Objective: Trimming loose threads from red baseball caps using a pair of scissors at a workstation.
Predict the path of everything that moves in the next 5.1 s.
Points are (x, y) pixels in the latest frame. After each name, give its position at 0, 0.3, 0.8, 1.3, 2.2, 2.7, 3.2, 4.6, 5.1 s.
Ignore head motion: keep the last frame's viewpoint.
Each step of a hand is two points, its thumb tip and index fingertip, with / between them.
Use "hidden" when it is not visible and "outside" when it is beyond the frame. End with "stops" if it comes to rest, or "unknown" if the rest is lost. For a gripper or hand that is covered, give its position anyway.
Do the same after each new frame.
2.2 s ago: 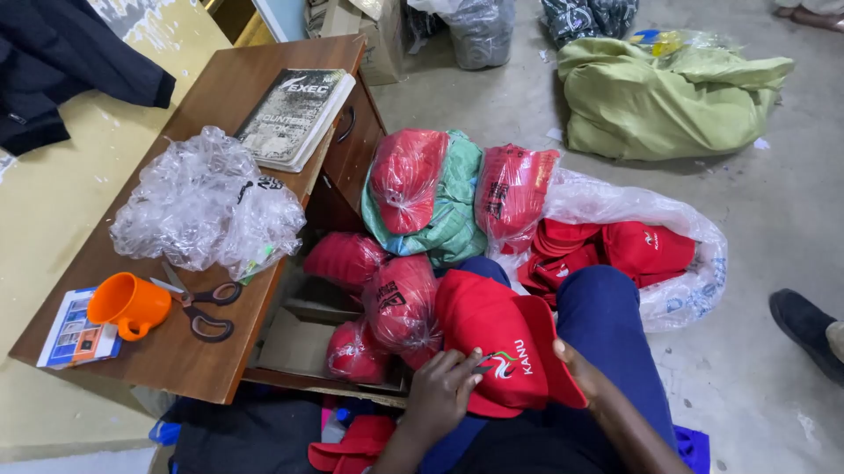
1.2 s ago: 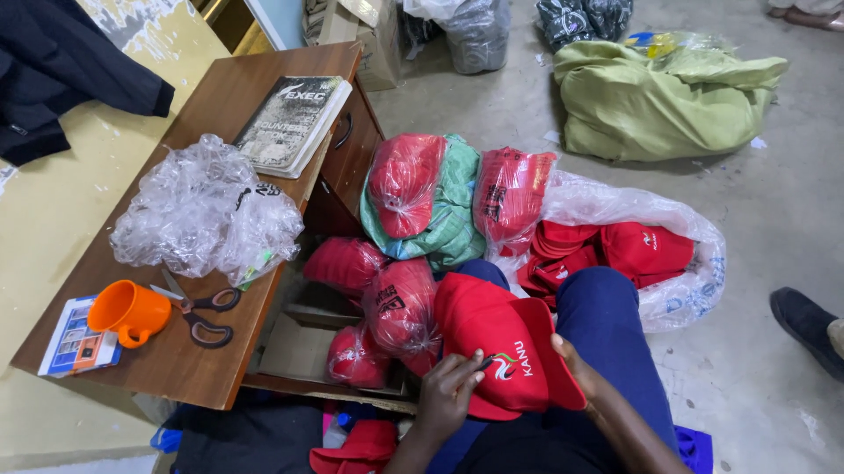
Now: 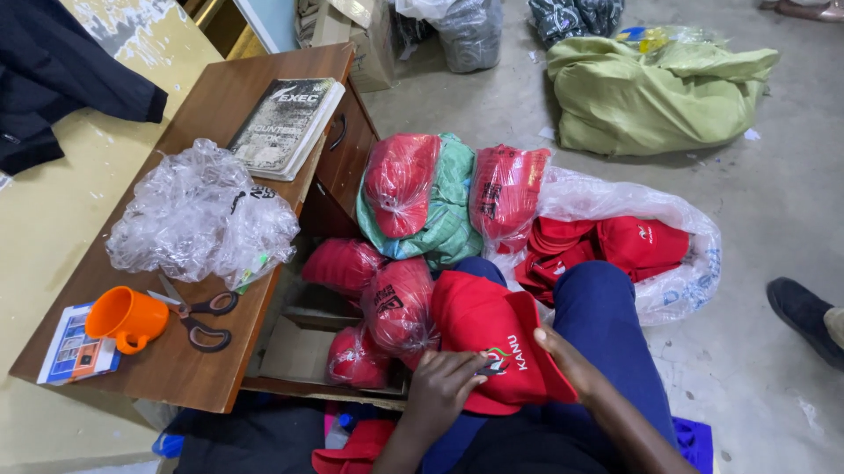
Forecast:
small dark thread snips: (485, 369) (486, 364) (490, 364) (489, 359) (496, 361) (501, 361) (502, 356) (504, 366) (504, 369)
left hand: (484, 379)/(487, 357) (485, 374)/(490, 358) (488, 373)/(494, 355) (482, 367)/(490, 354) (495, 368)/(495, 347) (500, 368)/(498, 348) (497, 364)/(502, 350) (504, 379)/(501, 357) (506, 379)/(499, 360)
right hand: (535, 330)/(511, 313) (532, 330)/(506, 318) (529, 324)/(498, 328) (529, 327)/(494, 331) (533, 340)/(513, 339) (535, 333)/(509, 339) (530, 340)/(509, 332) (536, 332)/(500, 339) (534, 331)/(500, 333)

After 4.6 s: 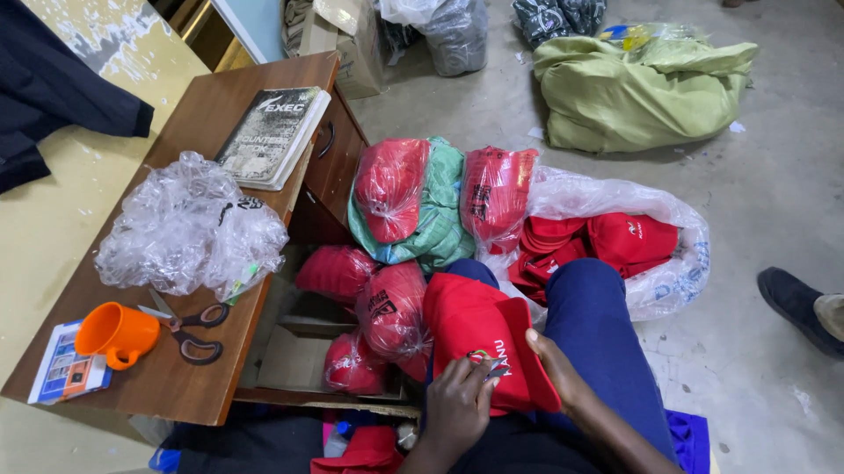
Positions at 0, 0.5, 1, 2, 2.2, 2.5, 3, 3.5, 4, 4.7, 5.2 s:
right hand: (524, 332)/(489, 340) (521, 331)/(489, 334) (525, 325)/(489, 325) (523, 328)/(491, 327) (519, 331)/(489, 330) (528, 327)/(494, 325) (527, 328)/(495, 327) (521, 325)/(488, 334) (526, 322)/(491, 325) stops

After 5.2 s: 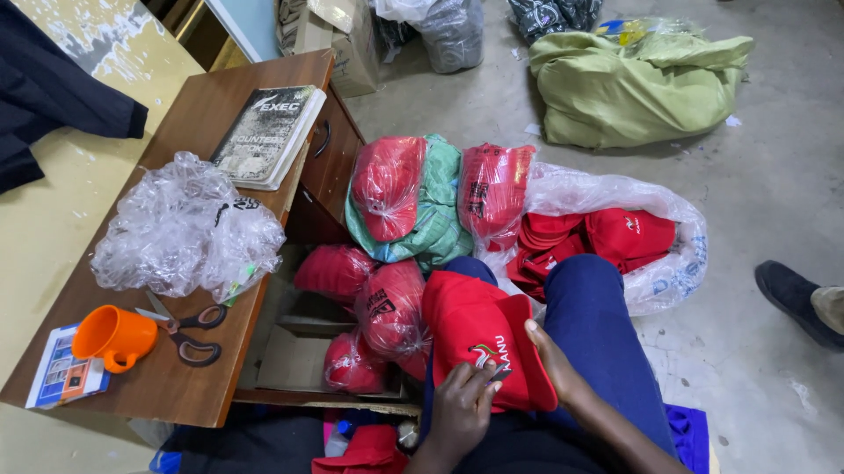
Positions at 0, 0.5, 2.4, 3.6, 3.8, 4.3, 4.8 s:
red baseball cap with KANU logo: (489, 346) (489, 346) (491, 349) (310, 449) stops
red baseball cap with KANU logo: hidden hidden (450, 287) (475, 339) (477, 343) (477, 356) (433, 304)
small dark thread snips: (498, 375) (500, 375) hidden hidden (442, 290) (396, 292) (349, 293)
left hand: (494, 382)/(495, 366) (496, 382)/(496, 364) (448, 345)/(441, 314) (423, 304)/(428, 289) (445, 293)/(445, 279) (430, 304)/(435, 304) (354, 284)/(363, 287)
right hand: (526, 318)/(491, 321) (523, 319)/(489, 320) (537, 320)/(503, 317) (505, 334)/(521, 301) (515, 330)/(518, 314) (520, 317)/(516, 302) (516, 322)/(504, 319)

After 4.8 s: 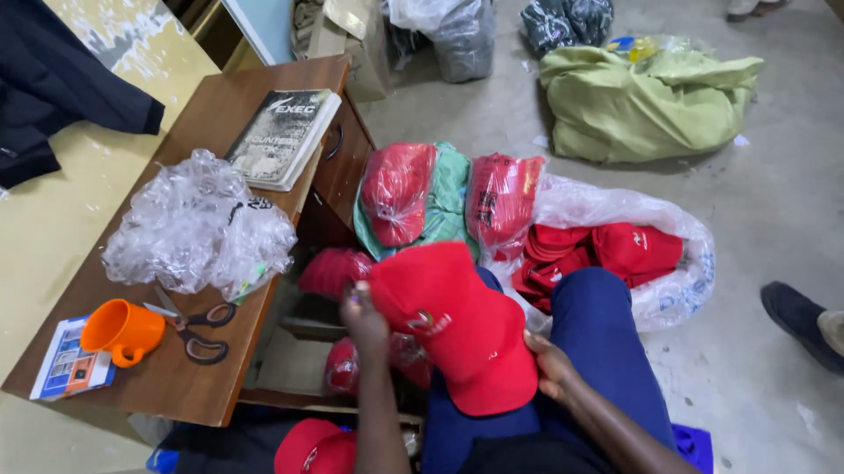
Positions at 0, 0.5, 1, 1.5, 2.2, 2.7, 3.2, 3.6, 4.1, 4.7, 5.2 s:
red baseball cap with KANU logo: (439, 309) (484, 350) (513, 354) (513, 354) (527, 363) (516, 354) stops
red baseball cap with KANU logo: (496, 369) (473, 345) (444, 315) stops
small dark thread snips: (356, 295) (392, 318) (437, 350) (467, 361) (468, 357) (474, 373) (475, 369) (476, 370) (476, 366) (478, 361) (506, 369)
left hand: (362, 286)/(370, 289) (399, 311)/(411, 319) (443, 339)/(454, 334) (479, 347)/(478, 331) (479, 350)/(481, 337) (484, 372)/(481, 336) (476, 378)/(479, 353) (476, 377)/(478, 354) (473, 374)/(478, 353) (479, 370)/(480, 348) (507, 378)/(506, 354)
right hand: (520, 330)/(508, 327) (524, 320)/(525, 320) (581, 396)/(538, 360) (557, 333)/(520, 328) (578, 355)/(541, 342) (567, 361)/(520, 345) (555, 345)/(506, 334) (553, 349)/(501, 342) (552, 350)/(505, 338) (548, 344)/(515, 335) (545, 350)/(526, 346)

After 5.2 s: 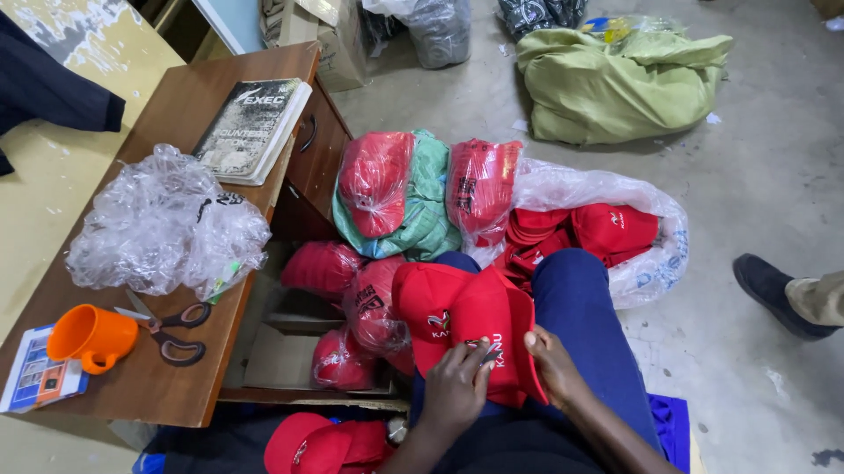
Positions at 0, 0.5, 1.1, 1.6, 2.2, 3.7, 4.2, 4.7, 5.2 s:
small dark thread snips: (489, 355) (490, 355) (488, 352) (486, 353) (496, 364) (495, 361) (499, 377) stops
left hand: (490, 364)/(489, 340) (490, 365)/(491, 341) (485, 362)/(489, 345) (483, 362)/(489, 345) (491, 372)/(493, 349) (491, 372)/(494, 352) (498, 384)/(498, 362) stops
right hand: (527, 335)/(508, 331) (521, 340)/(501, 324) (521, 343)/(501, 323) (521, 348)/(502, 317) (534, 321)/(503, 315) (536, 318)/(503, 314) (540, 324)/(501, 322) (540, 317)/(508, 316) (539, 316)/(506, 315)

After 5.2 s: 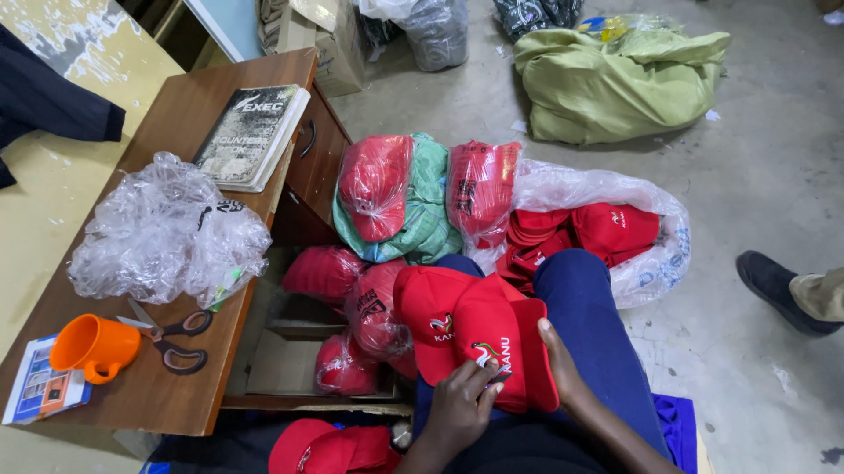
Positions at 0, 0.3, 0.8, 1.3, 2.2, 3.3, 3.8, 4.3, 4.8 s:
red baseball cap with KANU logo: (501, 345) (501, 344) (502, 344) hidden hidden hidden hidden (446, 386) (324, 453)
red baseball cap with KANU logo: (427, 313) (427, 313) (427, 313) (427, 313) (427, 313) (427, 313) (427, 313) (427, 313) (450, 329)
small dark thread snips: (500, 377) (501, 374) (502, 371) (481, 363) (489, 360) (483, 361) (486, 402) (372, 352) hidden
left hand: (500, 383)/(500, 364) (500, 381)/(501, 362) (501, 379)/(500, 360) (482, 372)/(481, 352) (483, 370)/(488, 354) (485, 366)/(489, 351) (492, 406)/(510, 391) (389, 356)/(399, 356) (390, 360)/(392, 365)

